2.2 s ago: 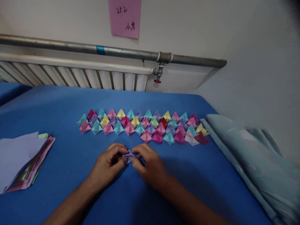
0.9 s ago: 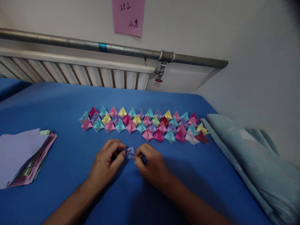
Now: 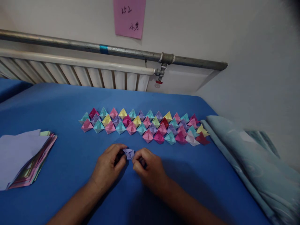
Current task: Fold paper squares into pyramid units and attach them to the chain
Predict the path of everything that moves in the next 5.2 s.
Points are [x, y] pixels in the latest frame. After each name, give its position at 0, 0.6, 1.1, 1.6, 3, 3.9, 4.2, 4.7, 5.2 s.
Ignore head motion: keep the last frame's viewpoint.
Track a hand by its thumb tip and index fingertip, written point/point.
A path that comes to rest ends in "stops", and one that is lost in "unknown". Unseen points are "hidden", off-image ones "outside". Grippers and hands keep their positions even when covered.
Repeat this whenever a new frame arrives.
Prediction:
purple origami pyramid unit: [129, 154] [126, 156] [126, 160] [125, 162] [125, 166] [125, 166] [124, 164] [125, 165] [128, 165]
left hand: [124, 154]/[128, 148] [123, 153]/[125, 146] [124, 154]/[129, 147] [124, 155]/[128, 153] [122, 159]/[126, 153] [122, 163]/[126, 153] [121, 158]/[124, 162] [124, 159]/[125, 160] [124, 159]/[125, 163]
right hand: [137, 160]/[135, 163] [135, 162]/[131, 164] [130, 162]/[130, 169] [133, 166]/[126, 164] [129, 176]/[126, 175] [130, 178]/[124, 173] [130, 178]/[124, 173] [131, 161]/[129, 159] [132, 158]/[130, 161]

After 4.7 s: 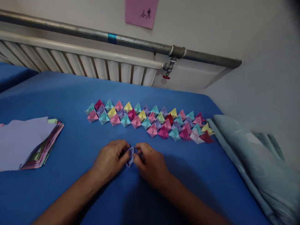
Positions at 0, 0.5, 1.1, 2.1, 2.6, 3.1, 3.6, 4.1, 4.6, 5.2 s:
left hand: [129, 151]/[130, 152] [129, 150]/[130, 154] [125, 141]/[127, 139] [125, 141]/[126, 139] [125, 141]/[126, 139] [126, 143]/[128, 143] [126, 154]/[131, 148] [128, 152]/[129, 153] [129, 150]/[131, 152] [129, 150]/[130, 153]
right hand: [136, 154]/[134, 151] [136, 150]/[135, 153] [128, 172]/[127, 165] [130, 164]/[129, 164] [129, 162]/[130, 166] [138, 161]/[136, 165] [136, 157]/[133, 162] [136, 154]/[132, 150] [135, 150]/[134, 153] [136, 151]/[134, 149]

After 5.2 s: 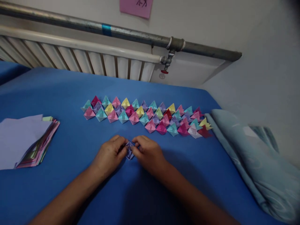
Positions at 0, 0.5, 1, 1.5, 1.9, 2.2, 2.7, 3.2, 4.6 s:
purple origami pyramid unit: [130, 150] [129, 150] [129, 150] [130, 152] [129, 152] [130, 151] [131, 151] [131, 150] [139, 126]
left hand: [127, 145]/[128, 149] [127, 148]/[127, 148] [126, 150]/[128, 147] [125, 148]/[125, 145] [118, 151]/[120, 152] [127, 147]/[127, 146] [127, 145]/[126, 149] [125, 144]/[127, 141] [123, 141]/[126, 139]
right hand: [134, 146]/[132, 145] [134, 149]/[131, 143] [132, 151]/[130, 141] [134, 147]/[136, 141] [141, 155]/[139, 158] [135, 148]/[134, 148] [133, 144]/[132, 147] [142, 145]/[140, 147] [143, 131]/[138, 131]

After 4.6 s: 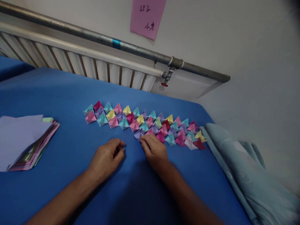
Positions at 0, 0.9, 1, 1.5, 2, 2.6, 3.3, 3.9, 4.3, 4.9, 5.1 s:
right hand: [143, 140]/[139, 139] [139, 150]/[136, 146] [146, 148]/[143, 144] [150, 140]/[150, 137] [152, 141]/[150, 144] [153, 141]/[150, 145] [144, 159]/[140, 160] [135, 156]/[131, 152] [136, 154]/[132, 150] [134, 159]/[130, 161] [134, 158]/[129, 159]

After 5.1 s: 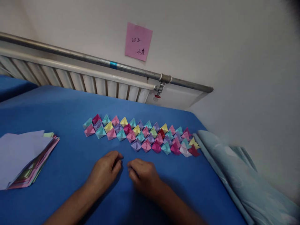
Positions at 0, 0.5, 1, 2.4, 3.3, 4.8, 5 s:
stack of multicolored paper squares: [25, 159] [25, 159] [25, 159] [26, 152] [26, 150] hidden [36, 148]
left hand: [119, 160]/[123, 159] [112, 157]/[116, 158] [105, 155]/[110, 154] [14, 153]/[21, 153] [24, 153]/[21, 150] unknown
right hand: [131, 169]/[126, 170] [130, 167]/[126, 167] [129, 165]/[123, 165] [127, 165]/[124, 162] [129, 164]/[125, 162] [130, 165]/[125, 164] [127, 162]/[125, 165]

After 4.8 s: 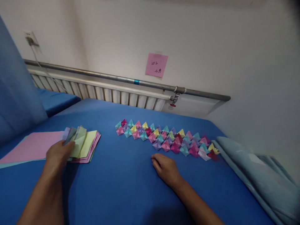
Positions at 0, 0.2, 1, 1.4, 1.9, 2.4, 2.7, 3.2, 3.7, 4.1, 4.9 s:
right hand: [155, 159]/[151, 159] [153, 157]/[150, 160] [99, 149]/[92, 147] [97, 152]/[90, 150] [96, 153]/[89, 150] [91, 155]/[83, 147] [96, 150]/[92, 144] [96, 150]/[92, 147] [96, 152]/[90, 149] [95, 154]/[88, 151] [98, 152]/[92, 148]

